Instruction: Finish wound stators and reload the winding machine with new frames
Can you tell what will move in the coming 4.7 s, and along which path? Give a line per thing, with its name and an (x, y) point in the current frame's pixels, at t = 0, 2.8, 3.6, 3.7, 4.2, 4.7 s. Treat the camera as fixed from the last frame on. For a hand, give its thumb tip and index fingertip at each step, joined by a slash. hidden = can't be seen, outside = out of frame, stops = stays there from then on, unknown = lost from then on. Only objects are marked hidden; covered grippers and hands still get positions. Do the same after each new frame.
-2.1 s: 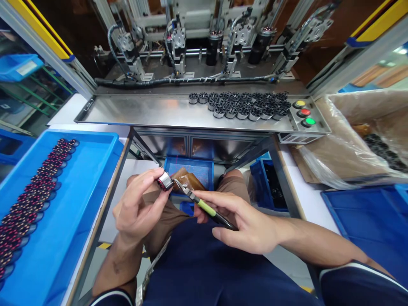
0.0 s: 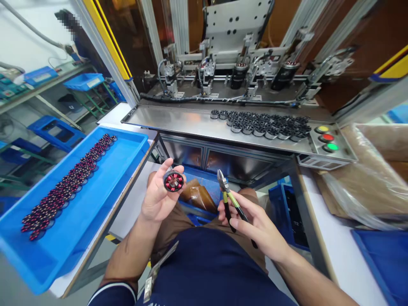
left hand: (165, 184)/(173, 161) outside unknown
right hand: (229, 215)/(218, 188) outside unknown

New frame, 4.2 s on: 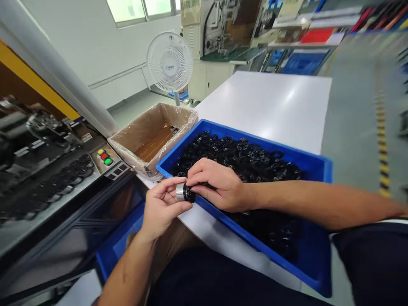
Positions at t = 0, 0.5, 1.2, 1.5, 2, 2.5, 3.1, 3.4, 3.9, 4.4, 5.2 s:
silver stator core: (180, 192) (177, 190) (167, 183) (164, 193) (172, 189) (175, 192) (176, 197) (177, 198) (162, 197) (154, 195) hidden
black plastic stator frame: (189, 194) (187, 190) (171, 187) (162, 199) (168, 191) (171, 194) (172, 198) (173, 199) hidden hidden hidden
black plastic stator frame: hidden hidden hidden hidden (188, 183) (181, 191) (183, 197) (183, 199) (164, 197) (156, 193) hidden
left hand: (195, 205)/(185, 179) (192, 199)/(178, 178) (170, 189)/(167, 172) (175, 195)/(169, 180) (182, 197)/(176, 175) (189, 199)/(177, 178) (190, 205)/(181, 182) (192, 208)/(184, 184) (174, 204)/(167, 186) (151, 193)/(155, 189) outside
right hand: (193, 186)/(188, 188) (194, 191)/(186, 187) (195, 158)/(193, 151) (204, 166)/(200, 167) (188, 176)/(186, 177) (185, 198)/(178, 184) (188, 201)/(183, 195) (186, 203)/(182, 198) (188, 174)/(185, 161) (187, 178)/(185, 175) (211, 180)/(205, 175)

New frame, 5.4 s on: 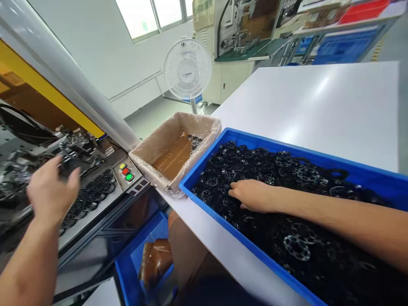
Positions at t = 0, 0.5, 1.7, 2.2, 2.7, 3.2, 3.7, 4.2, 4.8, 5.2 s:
silver stator core: hidden hidden (207, 239) (208, 231) (213, 234) (210, 227) (201, 231) (196, 226) (212, 240) (212, 242)
black plastic stator frame: hidden hidden (220, 239) (222, 232) (227, 237) (217, 227) (198, 239) (192, 229) (207, 242) (207, 245)
black plastic stator frame: hidden hidden hidden hidden hidden hidden hidden (221, 192) (221, 239) (221, 242)
left hand: (82, 170)/(67, 151) (193, 139)/(194, 135) (228, 259)/(209, 220) (230, 243)/(209, 213) (234, 251)/(212, 215) (223, 239)/(212, 210) (215, 234)/(205, 209) (209, 233)/(201, 204) (233, 251)/(215, 218) (235, 257)/(218, 222)
right hand: (244, 201)/(235, 197) (244, 196)/(238, 197) (221, 258)/(229, 246) (233, 239)/(225, 224) (240, 240)/(231, 233) (225, 216)/(221, 203) (227, 197)/(222, 195) (223, 199)/(229, 201) (225, 245)/(222, 233) (228, 253)/(221, 237)

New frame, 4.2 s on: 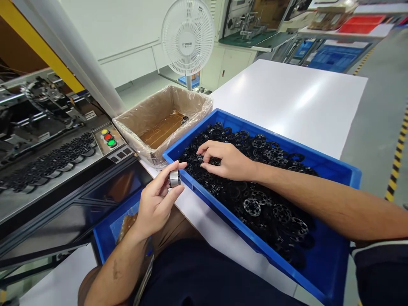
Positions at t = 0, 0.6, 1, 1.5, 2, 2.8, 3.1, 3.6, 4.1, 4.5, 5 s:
silver stator core: (174, 178) (186, 187) (186, 188) (187, 191) (188, 196) (173, 185) (167, 181) outside hidden hidden hidden
black plastic stator frame: (170, 180) (181, 189) (181, 190) (182, 191) (183, 198) hidden hidden hidden hidden hidden hidden
black plastic stator frame: (201, 159) (194, 186) (193, 188) (195, 190) (196, 198) (176, 186) (170, 180) outside hidden hidden hidden
left hand: (185, 185)/(181, 161) (202, 197)/(192, 170) (202, 200)/(193, 173) (204, 199)/(195, 175) (203, 209)/(197, 179) (183, 191)/(180, 179) (165, 176)/(172, 175) (1, 202)/outside (24, 162)/(7, 137) (177, 123)/(175, 120) (184, 131)/(184, 128)
right hand: (202, 164)/(207, 167) (196, 192)/(195, 180) (197, 196)/(193, 183) (199, 200)/(193, 184) (200, 206)/(195, 190) (198, 191)/(192, 165) (195, 183)/(186, 167) (196, 169)/(189, 168) (215, 176)/(207, 172) (225, 174)/(220, 179) (225, 170)/(217, 170)

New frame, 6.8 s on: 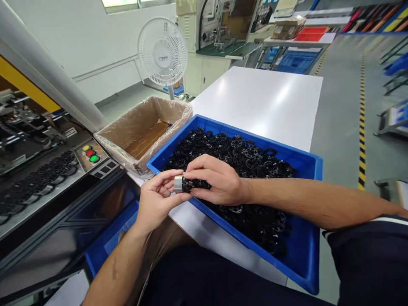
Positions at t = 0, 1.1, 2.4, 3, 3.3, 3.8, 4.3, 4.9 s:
silver stator core: (178, 184) (178, 186) (164, 193) (174, 191) (171, 193) (173, 196) (175, 199) (177, 205)
black plastic stator frame: (187, 184) (185, 187) (160, 194) (169, 193) (166, 195) (169, 197) (170, 200) (172, 206)
black plastic stator frame: hidden hidden (194, 178) (182, 190) (178, 191) (181, 196) (182, 198) (183, 206)
left hand: (193, 197)/(181, 171) (193, 199)/(183, 173) (174, 200)/(168, 178) (192, 201)/(179, 177) (188, 202)/(175, 178) (190, 206)/(179, 181) (191, 211)/(181, 183) (192, 218)/(184, 187)
right hand: (188, 190)/(184, 178) (189, 192)/(186, 182) (198, 177)/(193, 178) (183, 198)/(184, 193) (183, 195)/(179, 187) (184, 204)/(178, 190) (186, 207)/(182, 191) (185, 214)/(180, 200)

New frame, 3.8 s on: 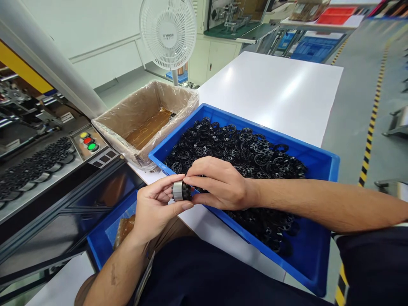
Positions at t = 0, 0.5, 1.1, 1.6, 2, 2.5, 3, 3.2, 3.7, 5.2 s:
silver stator core: (178, 191) (179, 194) (182, 201) (51, 210) outside hidden hidden hidden hidden hidden
silver stator core: hidden hidden hidden hidden hidden hidden hidden hidden (143, 113) (181, 181)
black plastic stator frame: (173, 192) (174, 195) (177, 202) hidden hidden hidden hidden hidden hidden hidden
black plastic stator frame: (186, 191) (188, 194) (189, 203) (58, 205) outside hidden hidden hidden hidden hidden
left hand: (196, 203)/(184, 175) (197, 208)/(187, 178) (198, 216)/(190, 182) (49, 210)/(51, 204) outside (131, 127)/(132, 120) (168, 132)/(172, 130) (169, 131)/(173, 131) (147, 118)/(148, 105) (196, 192)/(186, 166)
right hand: (190, 201)/(184, 186) (192, 204)/(188, 187) (190, 211)/(186, 196) (195, 180)/(178, 165) (192, 174)/(178, 162) (203, 174)/(197, 182) (207, 177)/(194, 178) (208, 177)/(197, 179) (199, 173)/(198, 172) (192, 186)/(189, 176)

